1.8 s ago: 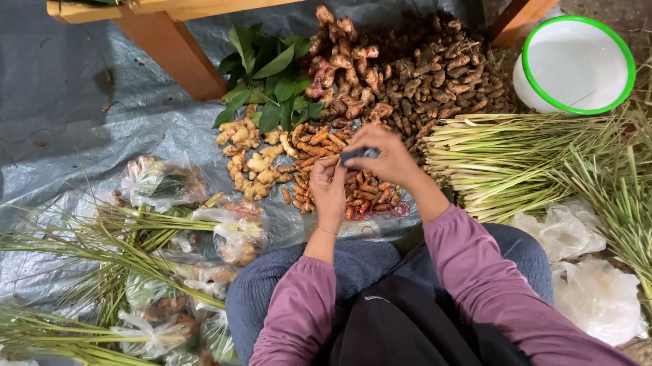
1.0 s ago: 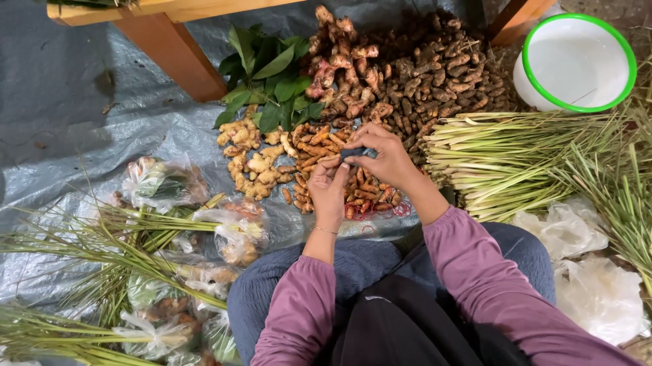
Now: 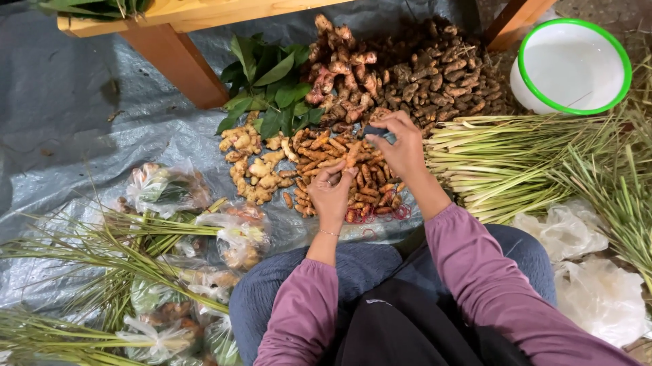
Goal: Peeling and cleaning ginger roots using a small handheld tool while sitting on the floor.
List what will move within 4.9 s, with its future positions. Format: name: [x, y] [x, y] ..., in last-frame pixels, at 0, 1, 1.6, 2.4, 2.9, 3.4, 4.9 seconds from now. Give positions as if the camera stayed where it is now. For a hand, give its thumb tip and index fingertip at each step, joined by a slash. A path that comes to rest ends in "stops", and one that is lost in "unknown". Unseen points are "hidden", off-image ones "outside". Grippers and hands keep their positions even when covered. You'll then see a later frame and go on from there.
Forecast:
small dark blue scraping tool: [376, 130] [360, 145] [356, 150] [361, 154] [360, 145] [358, 150] [370, 133]
small orange turmeric root: [352, 154] [351, 168] [346, 168] [338, 166] [353, 163] [353, 168] [360, 161]
left hand: [349, 171]/[342, 162] [353, 172]/[350, 164] [349, 169]/[344, 163] [329, 163]/[323, 154] [360, 174]/[346, 151] [360, 173]/[348, 156] [355, 170]/[355, 153]
right hand: [370, 133]/[372, 123] [353, 150]/[354, 139] [349, 153]/[349, 142] [360, 161]/[359, 150] [355, 149]/[354, 136] [351, 153]/[350, 142] [364, 136]/[365, 124]

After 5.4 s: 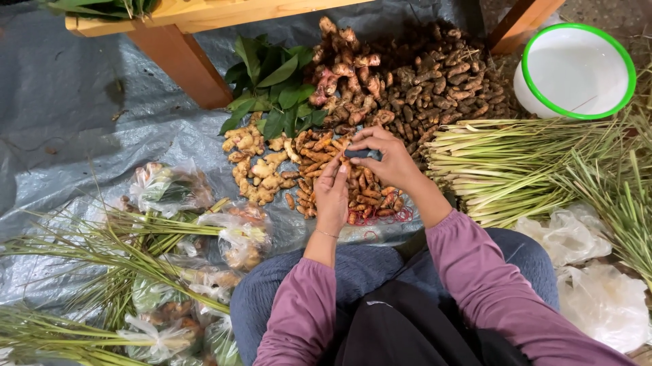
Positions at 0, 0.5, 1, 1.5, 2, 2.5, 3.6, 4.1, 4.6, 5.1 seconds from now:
small dark blue scraping tool: [360, 155] [365, 156] [365, 144] [370, 140] [361, 153] [358, 162] [364, 153] [367, 149] [367, 148] [363, 156]
small orange turmeric root: [344, 157] [345, 154] [352, 163] [359, 162] [350, 165] [347, 153] [348, 157] [355, 166] [355, 168] [346, 163]
left hand: [345, 168]/[343, 153] [345, 167]/[338, 153] [351, 168]/[350, 158] [356, 170]/[355, 161] [351, 169]/[348, 154] [346, 168]/[345, 155] [354, 171]/[347, 157] [363, 172]/[352, 162] [364, 172]/[352, 159] [345, 166]/[350, 164]
right hand: [352, 157]/[348, 146] [354, 159]/[352, 156] [357, 150]/[357, 134] [364, 143]/[366, 131] [354, 159]/[354, 146] [352, 170]/[352, 156] [356, 158]/[356, 149] [360, 152]/[361, 142] [360, 151]/[360, 141] [358, 160]/[357, 152]

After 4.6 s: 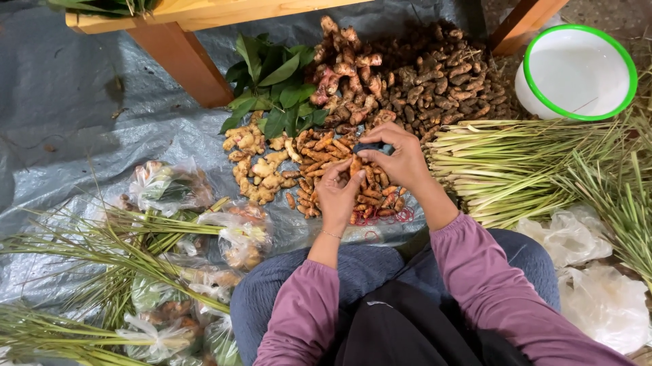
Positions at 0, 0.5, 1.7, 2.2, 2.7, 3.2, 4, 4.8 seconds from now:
small dark blue scraping tool: [369, 147] [365, 155] [362, 167] [362, 163] [364, 156] [363, 160] [365, 178] [359, 175]
small orange turmeric root: [356, 167] [347, 162] [347, 152] [345, 152] [348, 151] [346, 161] [341, 164] [340, 160]
left hand: [365, 171]/[353, 158] [346, 165]/[351, 163] [342, 165]/[340, 155] [344, 163]/[340, 150] [348, 167]/[345, 155] [344, 167]/[345, 158] [335, 167]/[335, 158] [338, 170]/[336, 159]
right hand: [361, 150]/[362, 140] [359, 159]/[359, 151] [355, 174]/[352, 166] [354, 170]/[354, 161] [357, 160]/[356, 151] [357, 165]/[355, 156] [356, 188]/[352, 180] [349, 184]/[347, 178]

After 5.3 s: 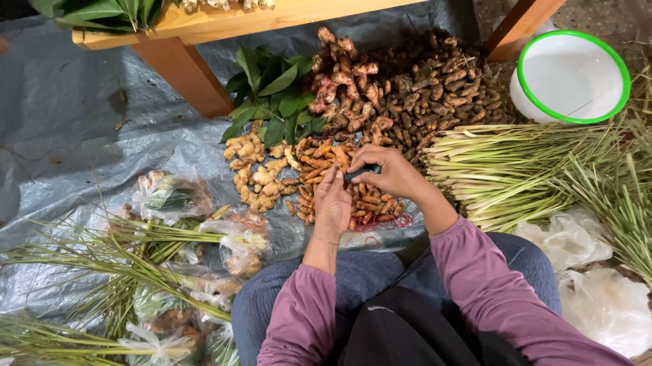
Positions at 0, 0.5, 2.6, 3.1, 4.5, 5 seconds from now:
small dark blue scraping tool: [360, 172] [380, 153] hidden [370, 161] [398, 147] [353, 191]
small orange turmeric root: [341, 160] [386, 180] hidden hidden hidden hidden
left hand: [338, 175]/[337, 161] [377, 189]/[380, 175] [316, 164]/[311, 154] [309, 163]/[303, 153] [354, 162]/[365, 152] [343, 163]/[354, 146]
right hand: [353, 176]/[351, 171] [373, 157]/[372, 148] [344, 13]/[338, 12] [366, 167]/[362, 159] [383, 152]/[380, 139] [352, 189]/[345, 179]

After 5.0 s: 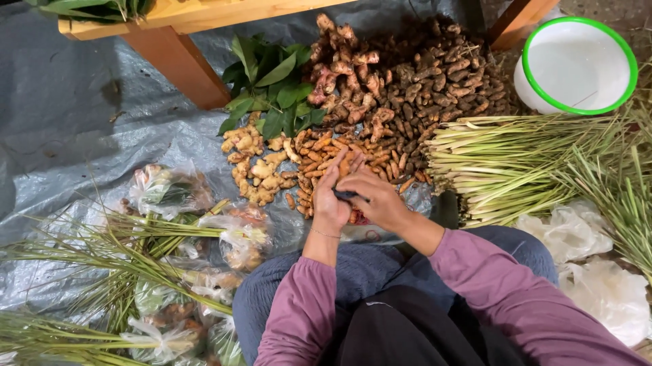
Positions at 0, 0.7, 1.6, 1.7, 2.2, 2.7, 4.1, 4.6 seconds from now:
small dark blue scraping tool: [345, 194] [349, 192] [350, 183] [359, 171] [366, 165] [379, 149] [371, 194] [376, 156]
long orange-brown turmeric root: [345, 166] [337, 166] [346, 161] [351, 159] [353, 166] [360, 169] [350, 164] [364, 167]
left hand: [336, 165]/[346, 148] [331, 168]/[335, 147] [332, 165]/[342, 146] [336, 167]/[346, 148] [349, 169]/[343, 146] [351, 172]/[349, 149] [347, 169]/[341, 151] [369, 178]/[357, 154]
right hand: [345, 192]/[337, 182] [343, 190]/[334, 184] [349, 182]/[339, 177] [356, 171]/[348, 164] [358, 165]/[353, 155] [371, 156]/[365, 144] [367, 201]/[353, 198] [370, 158]/[363, 147]

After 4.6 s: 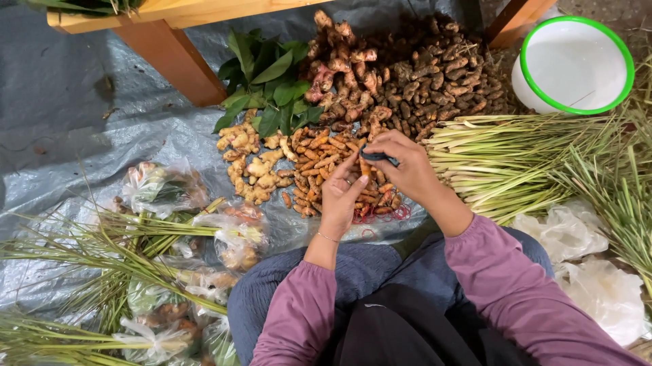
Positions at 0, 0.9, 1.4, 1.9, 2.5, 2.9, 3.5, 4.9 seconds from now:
small dark blue scraping tool: [377, 157] [375, 159] [381, 155] [365, 178] [369, 167] [377, 189] [370, 179] [380, 169]
long orange-brown turmeric root: [365, 168] [361, 169] [365, 167] [347, 163] [347, 165] [352, 166] [347, 165] [354, 163]
left hand: [369, 179]/[357, 155] [366, 179]/[355, 159] [370, 179]/[360, 155] [347, 169]/[340, 152] [350, 172]/[342, 157] [346, 169]/[340, 152] [346, 172]/[339, 155] [353, 175]/[347, 158]
right hand: [371, 158]/[364, 148] [367, 160]/[362, 151] [374, 160]/[367, 152] [364, 177]/[354, 172] [364, 168]/[356, 157] [376, 192]/[359, 188] [367, 180]/[359, 176] [373, 178]/[365, 169]

